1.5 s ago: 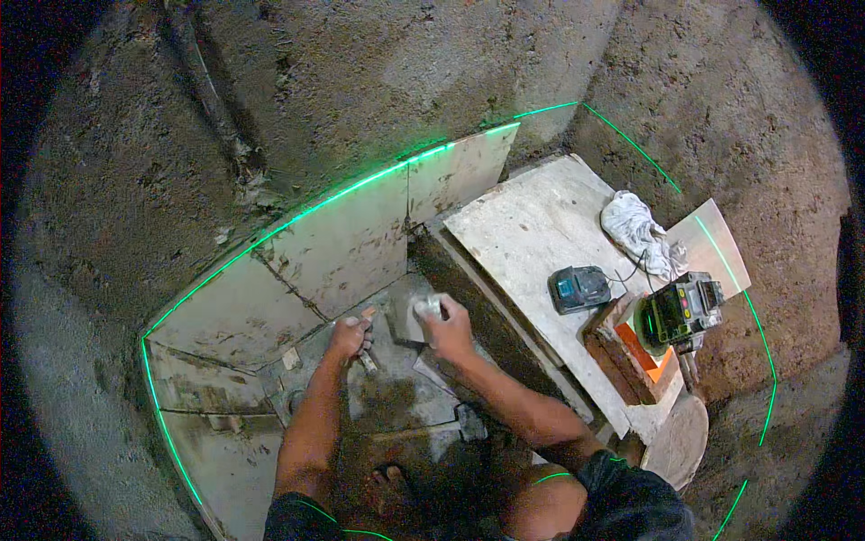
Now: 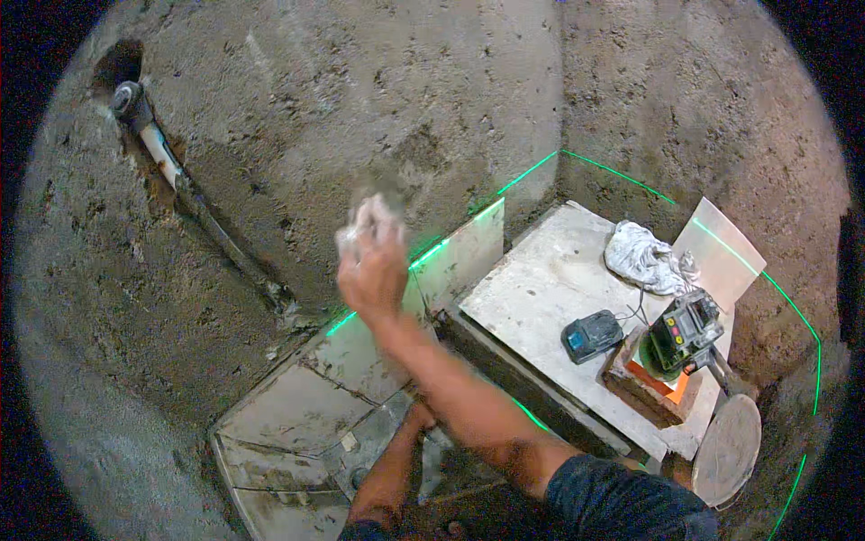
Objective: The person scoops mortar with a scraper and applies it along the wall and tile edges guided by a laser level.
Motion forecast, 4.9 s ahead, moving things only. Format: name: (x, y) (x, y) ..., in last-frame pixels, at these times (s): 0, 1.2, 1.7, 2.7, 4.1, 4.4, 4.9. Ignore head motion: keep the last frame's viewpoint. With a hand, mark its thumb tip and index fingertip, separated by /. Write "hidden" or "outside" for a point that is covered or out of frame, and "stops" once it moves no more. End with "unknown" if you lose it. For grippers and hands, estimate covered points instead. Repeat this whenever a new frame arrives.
flat metal mortar scraper: (370, 220) (417, 173) (515, 164) (780, 414) (749, 446) (795, 405) (746, 199)
left hand: (445, 403)/(436, 397) (440, 411)/(425, 401) (440, 409)/(422, 400) (422, 388)/(415, 377) (436, 390)/(428, 380) (445, 343)/(430, 331) (268, 31)/(246, 5)
right hand: (343, 236)/(363, 202) (418, 169)/(445, 158) (514, 153)/(531, 161) (785, 433)/(788, 418) (756, 453)/(751, 454) (804, 415)/(801, 413) (769, 206)/(759, 203)

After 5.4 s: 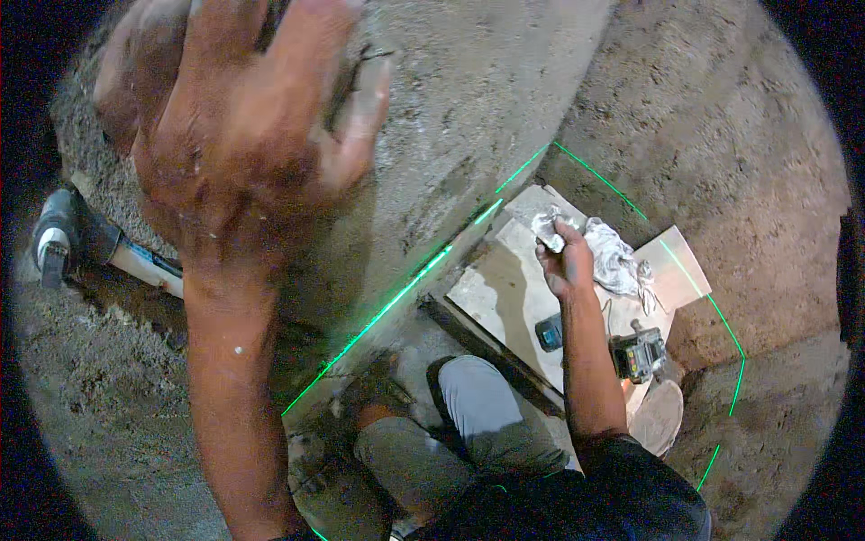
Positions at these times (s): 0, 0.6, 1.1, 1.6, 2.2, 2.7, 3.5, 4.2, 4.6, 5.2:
flat metal mortar scraper: (541, 220) (507, 211) (499, 216) (478, 232) (471, 234) (505, 209) (510, 207) (538, 204) (542, 223) (501, 226)
left hand: (340, 73)/outside (340, 71)/outside (341, 64)/outside (389, 33)/outside (355, 58)/outside (344, 61)/(334, 6) (347, 53)/outside (335, 65)/outside (359, 48)/outside (313, 55)/outside
right hand: (560, 221)/(552, 220) (517, 209)/(514, 212) (514, 212)/(509, 217) (491, 226)/(493, 226) (485, 230)/(484, 230) (509, 199)/(508, 204) (510, 200)/(510, 205) (546, 204)/(548, 205) (543, 225)/(549, 225) (506, 219)/(515, 222)

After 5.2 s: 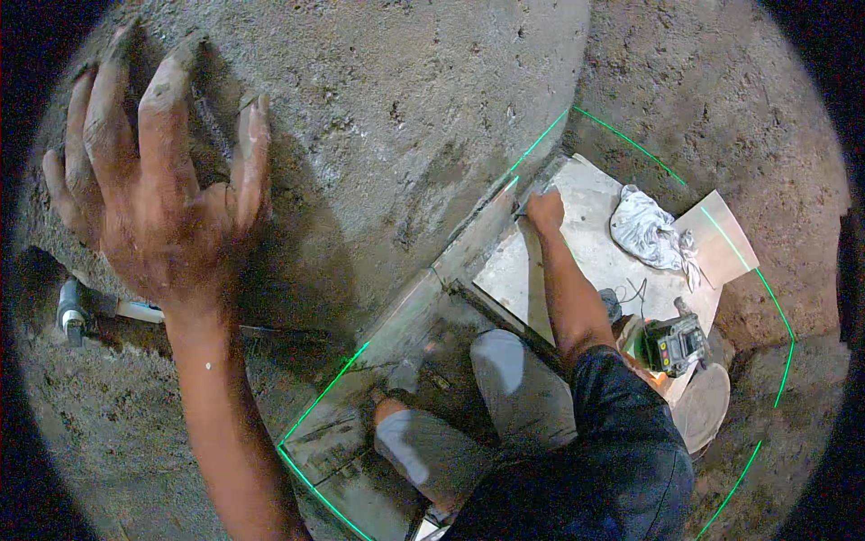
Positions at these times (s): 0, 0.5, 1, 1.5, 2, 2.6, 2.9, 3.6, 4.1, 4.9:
flat metal mortar scraper: (530, 202) (532, 201) (538, 190) (555, 163) (521, 200) (506, 233) (525, 199) (501, 229) (490, 218) (519, 191)
left hand: (224, 107)/(187, 50) (227, 103)/(186, 45) (231, 102)/(185, 42) (242, 103)/(193, 38) (249, 100)/(197, 39) (238, 102)/(190, 46) (232, 102)/(192, 42) (236, 99)/(190, 44) (235, 99)/(186, 46) (246, 94)/(194, 36)
right hand: (533, 194)/(544, 196) (539, 196)/(540, 201) (549, 187)/(544, 192) (563, 170)/(559, 166) (530, 222)/(529, 198) (541, 253)/(524, 228) (544, 221)/(540, 202) (533, 253)/(518, 226) (519, 249)/(506, 222) (518, 210)/(524, 214)

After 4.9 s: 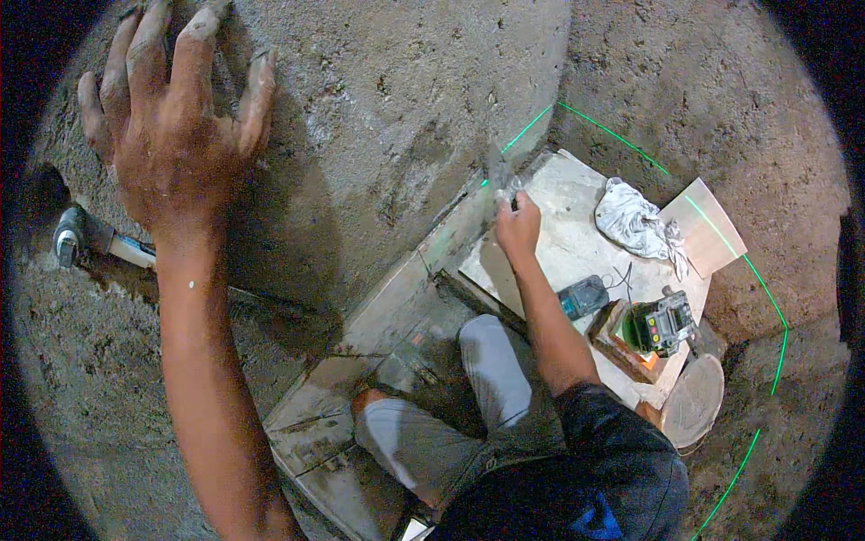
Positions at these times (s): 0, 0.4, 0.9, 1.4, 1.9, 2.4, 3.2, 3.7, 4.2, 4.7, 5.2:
flat metal mortar scraper: (503, 179) (467, 214) (485, 203) (478, 223) (462, 235) (493, 237) (513, 195) (513, 195) (516, 183) (520, 168) (546, 150)
left hand: (255, 56)/(221, 2) (250, 56)/(214, 10) (258, 52)/outside (252, 54)/(219, 1) (246, 59)/(220, 3) (243, 56)/(209, 7) (221, 65)/(194, 18) (221, 63)/(195, 17) (231, 63)/(200, 13) (244, 60)/(205, 12) (244, 61)/(205, 13)
right hand: (502, 196)/(508, 201) (467, 242)/(470, 242) (496, 225)/(493, 203) (513, 248)/(496, 223) (502, 251)/(481, 227) (505, 258)/(502, 240) (512, 190)/(522, 192) (517, 189)/(521, 197) (528, 179)/(523, 184) (532, 162)/(527, 166) (545, 166)/(547, 164)

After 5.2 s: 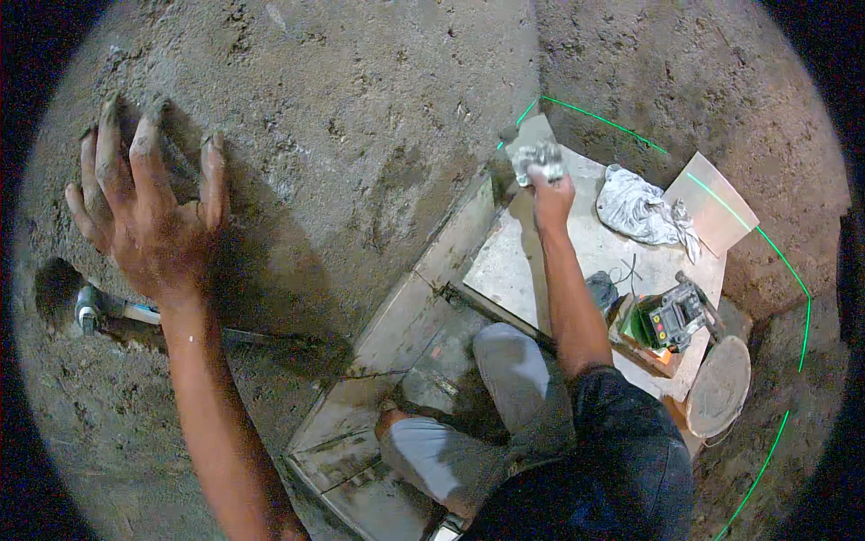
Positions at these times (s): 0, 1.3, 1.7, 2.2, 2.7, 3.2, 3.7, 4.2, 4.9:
flat metal mortar scraper: (532, 149) (498, 214) (492, 182) (453, 242) (516, 176) (499, 182) (510, 174) (516, 174) (474, 208)
right hand: (534, 166)/(537, 164) (512, 239)/(510, 210) (520, 207)/(504, 177) (487, 257)/(471, 229) (517, 186)/(518, 179) (511, 195)/(514, 186) (519, 189)/(521, 177) (511, 186)/(510, 170) (505, 224)/(481, 205)

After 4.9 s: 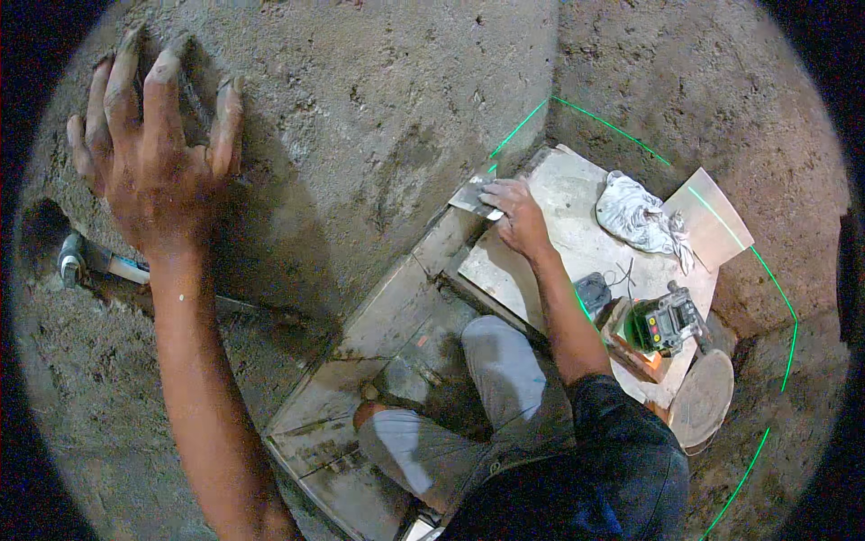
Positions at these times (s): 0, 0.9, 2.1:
flat metal mortar scraper: (477, 197) (499, 196) (494, 242)
left hand: (217, 87)/(179, 44) (231, 76)/(184, 34) (214, 85)/(174, 41)
right hand: (507, 217)/(485, 195) (501, 206)/(508, 207) (496, 240)/(500, 240)

